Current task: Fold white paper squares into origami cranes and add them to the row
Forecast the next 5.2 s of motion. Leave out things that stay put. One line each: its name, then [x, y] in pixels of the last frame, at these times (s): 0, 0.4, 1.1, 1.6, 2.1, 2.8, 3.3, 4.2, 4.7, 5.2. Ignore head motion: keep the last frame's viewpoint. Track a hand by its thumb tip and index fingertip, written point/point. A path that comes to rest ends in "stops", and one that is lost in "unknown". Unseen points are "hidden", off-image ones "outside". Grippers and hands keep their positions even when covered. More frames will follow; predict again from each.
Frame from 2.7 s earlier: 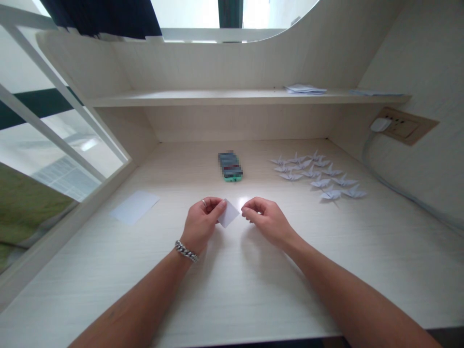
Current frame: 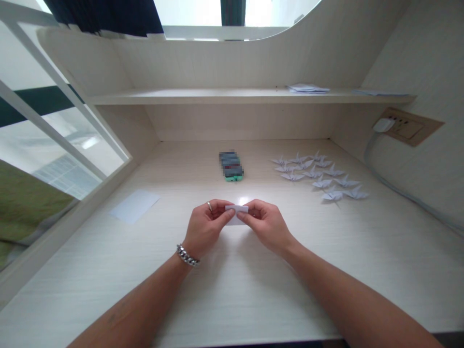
folded white paper square: [236, 215] [237, 213] [233, 214] [238, 219] [236, 220] [237, 226] stops
left hand: [237, 212]/[234, 208] [240, 215]/[236, 210] [236, 209]/[231, 207] [241, 215]/[237, 211] [241, 216]/[238, 212] [238, 221]/[238, 219] [237, 218]/[238, 218] [238, 220]/[241, 220] stops

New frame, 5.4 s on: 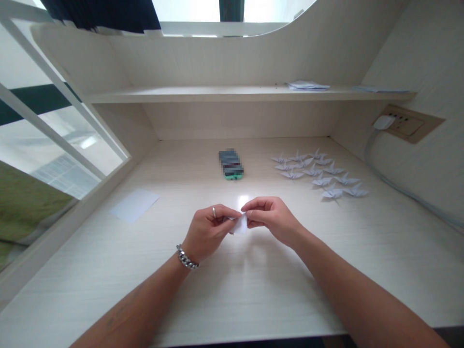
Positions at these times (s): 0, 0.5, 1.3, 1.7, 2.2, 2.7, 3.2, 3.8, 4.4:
left hand: [239, 219]/[241, 220] [239, 218]/[242, 217] [242, 220]/[243, 221] [242, 221]/[242, 219] [232, 212]/[236, 207] [239, 217]/[241, 215] [234, 212]/[237, 207] [237, 213]/[239, 210] [240, 217]/[240, 209]

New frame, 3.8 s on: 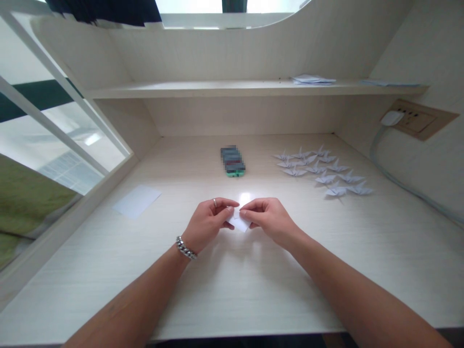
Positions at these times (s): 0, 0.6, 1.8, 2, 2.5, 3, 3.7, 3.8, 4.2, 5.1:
left hand: [238, 210]/[239, 207] [241, 214]/[241, 205] [240, 210]/[236, 206] [237, 207]/[232, 202] [239, 209]/[237, 215] [242, 211]/[240, 216] [238, 209]/[236, 214] [239, 209]/[236, 214] [241, 211]/[239, 216] [241, 211]/[237, 218]
right hand: [239, 213]/[238, 214] [241, 211]/[238, 212] [238, 212]/[235, 212] [239, 211]/[239, 214] [244, 202]/[243, 212] [242, 210]/[244, 222] [244, 205]/[245, 213] [243, 207]/[245, 215] [241, 213]/[244, 221] [241, 213]/[243, 221]

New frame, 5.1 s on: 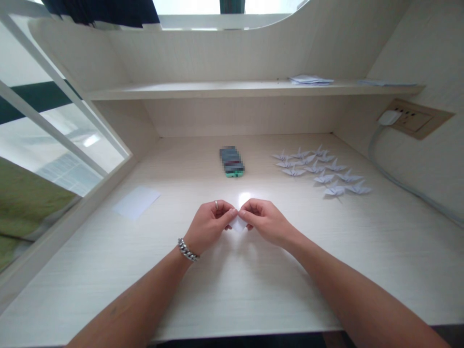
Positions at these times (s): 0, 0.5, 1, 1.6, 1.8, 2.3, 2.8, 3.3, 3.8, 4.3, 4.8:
folded white paper square: [239, 222] [238, 223] [233, 219] [232, 216] [232, 219] [234, 222] [230, 216] [240, 226] [247, 222] [246, 223] [243, 207]
left hand: [240, 211]/[236, 218] [238, 211]/[235, 218] [236, 209]/[234, 215] [234, 208]/[233, 213] [235, 211]/[234, 215] [236, 213]/[236, 218] [232, 207]/[231, 212] [239, 218]/[237, 228] [233, 220]/[233, 229] [244, 218]/[243, 223] [243, 213]/[239, 216]
right hand: [240, 213]/[243, 221] [240, 213]/[241, 220] [240, 211]/[241, 218] [242, 209]/[240, 213] [240, 212]/[239, 217] [246, 217]/[243, 222] [243, 208]/[241, 211] [241, 216]/[243, 222] [251, 208]/[254, 212] [248, 209]/[249, 214] [239, 208]/[243, 214]

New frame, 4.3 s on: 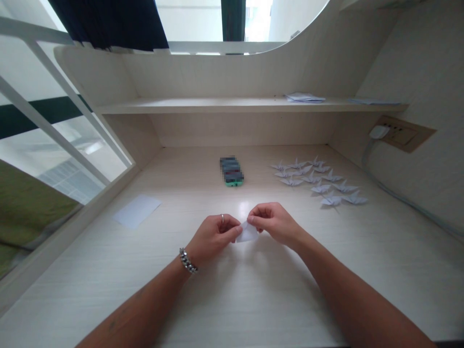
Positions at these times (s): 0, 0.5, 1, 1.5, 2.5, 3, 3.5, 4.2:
folded white paper square: [246, 232] [243, 216] [241, 222] [244, 227] [242, 224] [244, 224] [241, 217] [242, 229]
left hand: [244, 228]/[243, 232] [243, 222]/[239, 226] [241, 221]/[235, 219] [243, 222]/[236, 223] [240, 220]/[236, 222] [239, 222]/[237, 220] [232, 217]/[234, 210] [239, 225]/[237, 223]
right hand: [248, 218]/[249, 224] [240, 218]/[243, 223] [238, 219]/[240, 223] [238, 217]/[239, 220] [235, 223]/[240, 225] [239, 221]/[240, 225] [239, 223]/[242, 223] [238, 225]/[241, 226]

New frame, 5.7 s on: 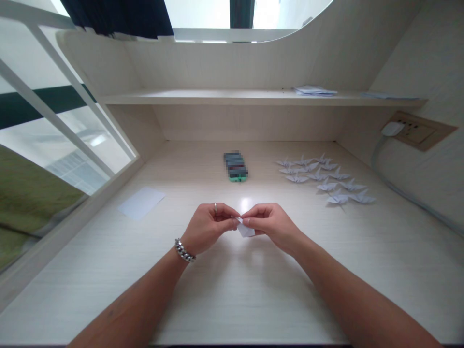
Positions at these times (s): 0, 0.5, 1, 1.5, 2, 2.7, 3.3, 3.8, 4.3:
left hand: [241, 223]/[241, 219] [240, 214]/[240, 207] [243, 217]/[240, 210] [243, 217]/[238, 209] [244, 218]/[239, 210] [238, 213]/[240, 205] [243, 214]/[237, 206] [243, 217]/[238, 207] [242, 213]/[236, 204]

